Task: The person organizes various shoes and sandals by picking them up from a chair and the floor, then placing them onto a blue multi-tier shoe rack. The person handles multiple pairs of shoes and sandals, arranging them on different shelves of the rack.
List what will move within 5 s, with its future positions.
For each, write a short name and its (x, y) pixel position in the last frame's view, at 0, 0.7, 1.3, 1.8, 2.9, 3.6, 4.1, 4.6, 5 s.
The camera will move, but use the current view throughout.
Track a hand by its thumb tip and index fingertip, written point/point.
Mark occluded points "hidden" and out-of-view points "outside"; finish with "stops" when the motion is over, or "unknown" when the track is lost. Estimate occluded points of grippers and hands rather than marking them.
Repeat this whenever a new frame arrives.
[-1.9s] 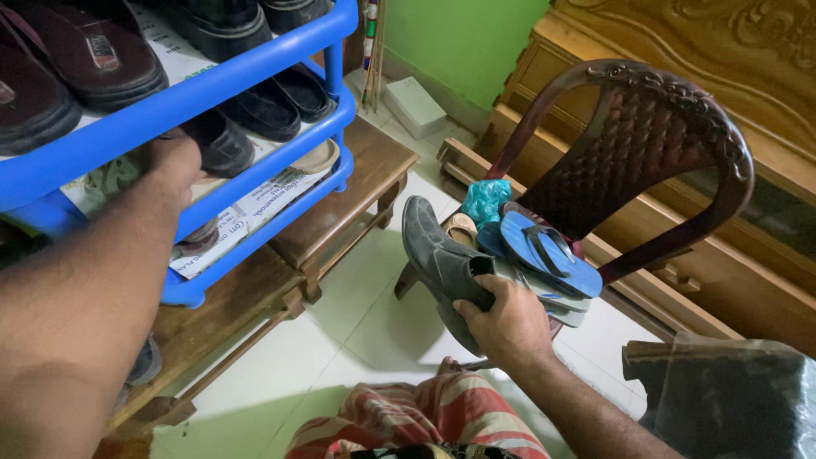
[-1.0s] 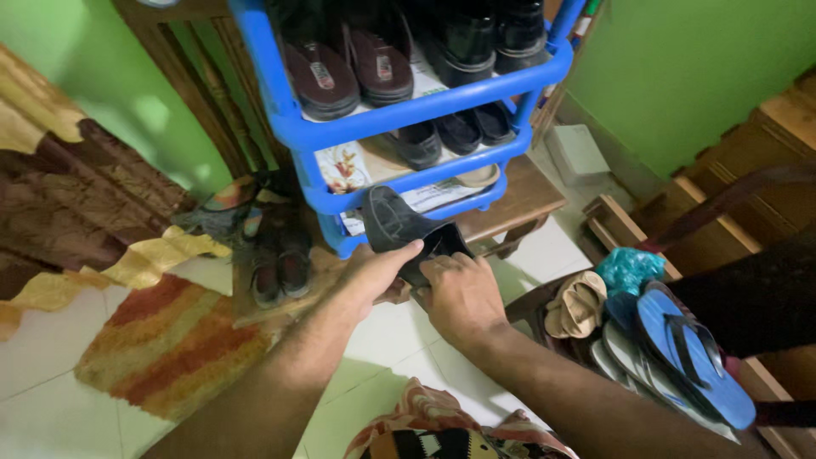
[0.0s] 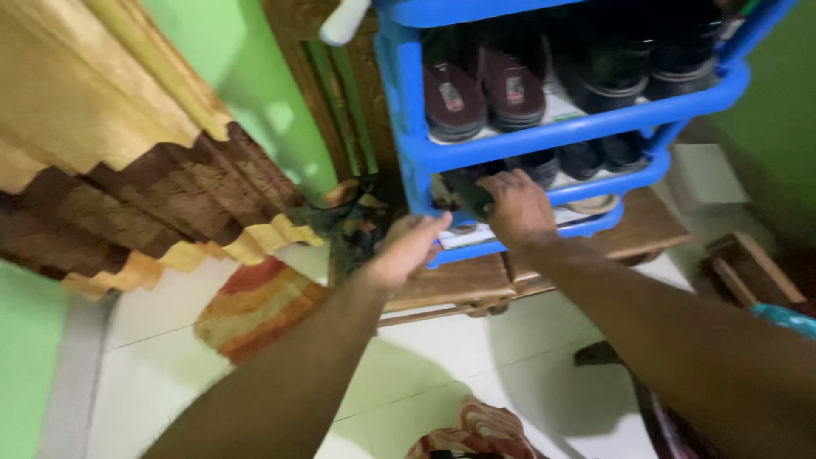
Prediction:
pair of blue flip-flops: outside outside outside outside outside outside (813, 440) (706, 340) (631, 320)
left hand: (447, 217)/(443, 229) (438, 250)/(435, 260) (449, 261)/(448, 267) (477, 281)/(474, 275) outside (722, 443)/(695, 443) (749, 451)/(713, 448) (709, 378)/(687, 358) (615, 322)/(609, 320)
right hand: (491, 206)/(481, 183) (477, 211)/(505, 162) (484, 204)/(505, 194) (569, 306)/(563, 292) outside outside outside (675, 418)/(705, 386) (637, 358)/(616, 360)

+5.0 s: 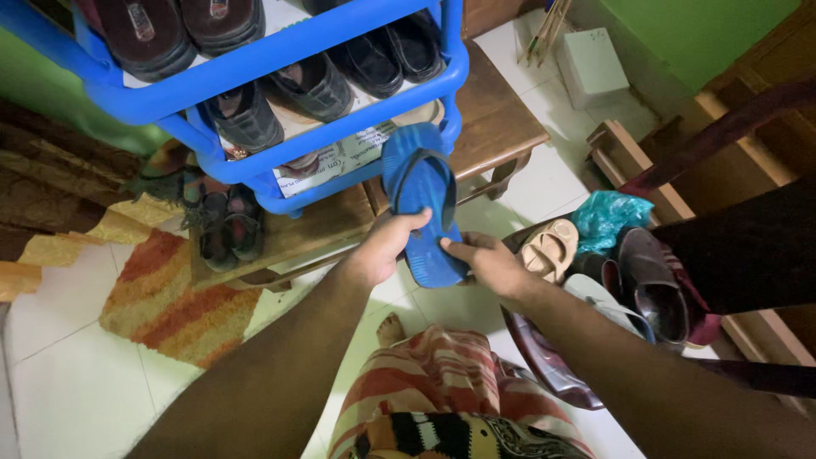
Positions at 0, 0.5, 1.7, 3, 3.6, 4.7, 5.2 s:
pair of blue flip-flops: (423, 204) (372, 192) (347, 197) (433, 134) (419, 113) (415, 117) (412, 112)
left hand: (429, 211)/(433, 210) (383, 203)/(388, 206) (365, 243)/(361, 224) (394, 130)/(382, 97) (396, 143)/(379, 103) (408, 147)/(391, 97) (409, 114)/(390, 96)
right hand: (445, 241)/(441, 249) (405, 236)/(408, 232) (372, 227)/(395, 224) (450, 144)/(453, 139) (415, 81)/(435, 80) (413, 94)/(438, 84) (411, 75)/(413, 70)

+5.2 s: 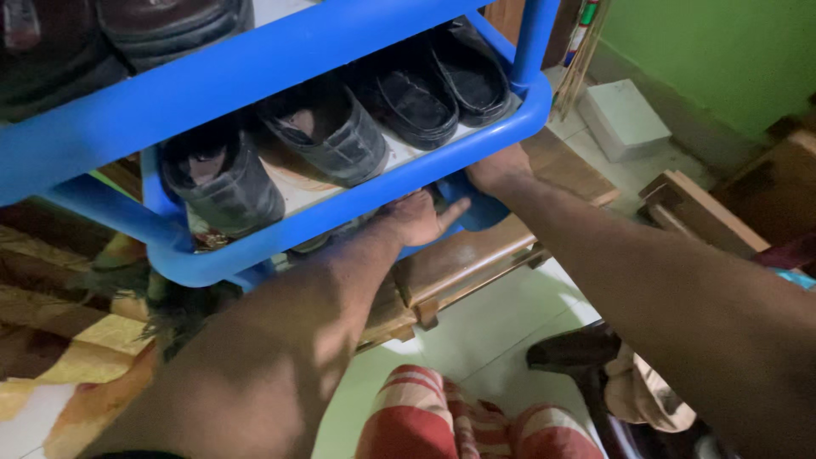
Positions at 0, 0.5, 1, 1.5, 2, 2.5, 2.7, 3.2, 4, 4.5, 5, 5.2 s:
left hand: (468, 205)/(433, 179) (457, 177)/(428, 165) (461, 187)/(427, 162) (511, 297)/(482, 283) (648, 447)/(596, 425) (656, 438)/(603, 415) (634, 407)/(578, 391) (643, 409)/(601, 403) outside/(737, 415) outside outside/(705, 456) outside/(703, 447)
right hand: (461, 151)/(460, 144) (471, 215)/(476, 216) (477, 164)/(476, 157) (547, 347)/(537, 339) outside outside outside outside outside outside outside outside

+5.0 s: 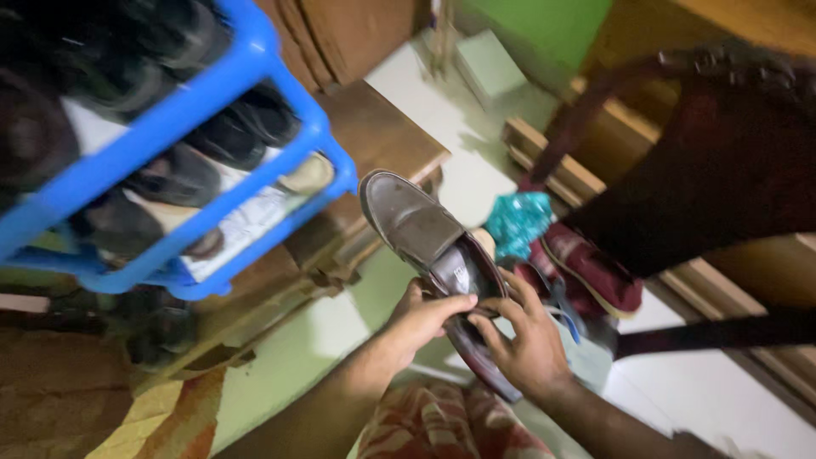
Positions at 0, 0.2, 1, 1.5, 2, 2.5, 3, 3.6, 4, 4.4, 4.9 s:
brown leather loafer: (430, 242) (397, 224) (277, 34) outside outside outside outside outside outside outside outside
left hand: (470, 298)/(439, 285) (433, 294)/(402, 273) (287, 185)/(265, 135) outside outside outside outside outside outside outside (350, 135)/(340, 93)
right hand: (473, 322)/(482, 303) (437, 328)/(463, 264) (318, 207)/(334, 139) outside outside outside outside outside outside outside (396, 167)/(444, 139)

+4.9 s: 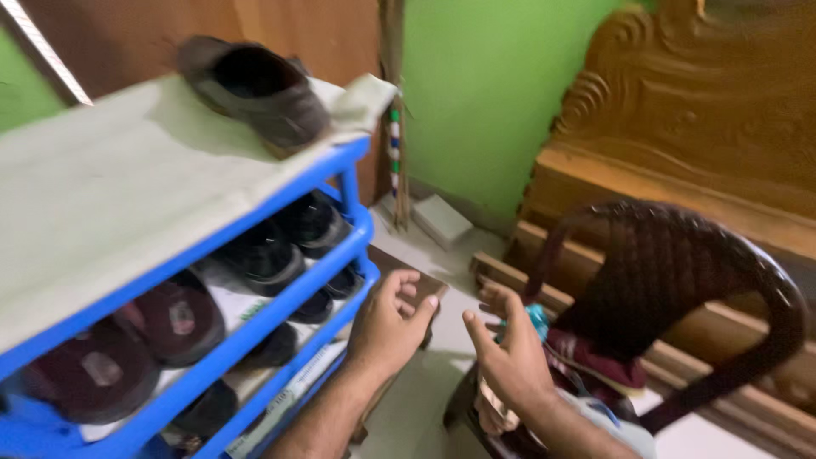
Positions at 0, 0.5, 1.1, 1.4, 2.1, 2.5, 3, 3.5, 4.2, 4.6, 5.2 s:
pair of grey flip-flops: (606, 421) (606, 421) (594, 433) (589, 426) (586, 352) (577, 361) stops
brown leather loafer: hidden hidden hidden hidden (553, 437) (553, 437) (557, 442) (592, 450) (484, 439) outside (423, 458)
left hand: (433, 304)/(416, 278) (525, 456)/(504, 435) (553, 448)/(519, 440) (556, 434)/(536, 439) (546, 447)/(532, 456) (535, 449)/(524, 456) (515, 450)/(500, 455) (513, 448)/(499, 453) (461, 451)/outside outside outside
right hand: (469, 318)/(489, 294) (575, 454)/(582, 444) (650, 448)/outside (640, 449)/(632, 456) (627, 384)/(615, 387) outside outside outside (546, 449)/(533, 436) outside outside

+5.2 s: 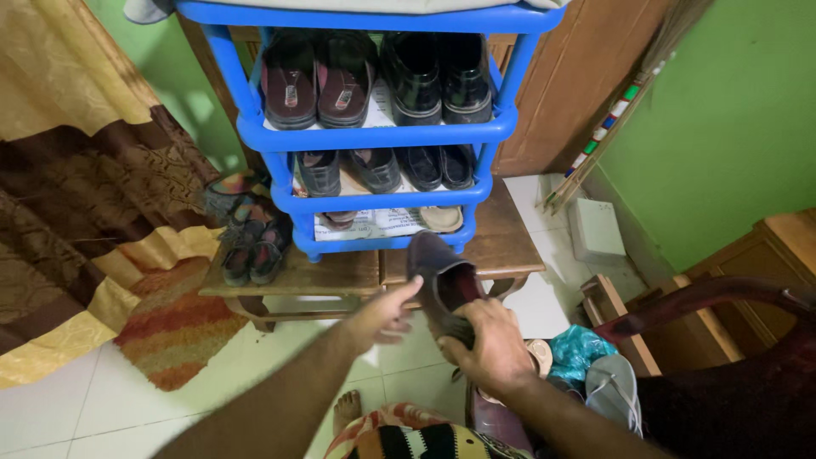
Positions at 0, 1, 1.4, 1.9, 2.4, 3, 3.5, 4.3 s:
worn black shoe: (319, 172) (319, 172) (309, 167) (300, 162) (320, 157) stops
worn black shoe: (374, 170) (372, 164) (361, 164) (354, 159) (360, 155) stops
brown leather loafer: (446, 287) (508, 294) (507, 293) (506, 292) (512, 287) (493, 226) (474, 92) outside
left hand: (418, 281)/(411, 297) (371, 171)/(366, 149) (358, 177)/(356, 143) (350, 170)/(332, 145) (365, 221)/(352, 170) (482, 230)/(463, 239) (476, 145)/(444, 114) outside
right hand: (444, 346)/(456, 321) (487, 326)/(510, 316) (483, 325)/(507, 316) (486, 327)/(510, 314) (490, 324)/(512, 313) (481, 294)/(504, 266) (487, 220)/(526, 171) (498, 105)/(532, 59)

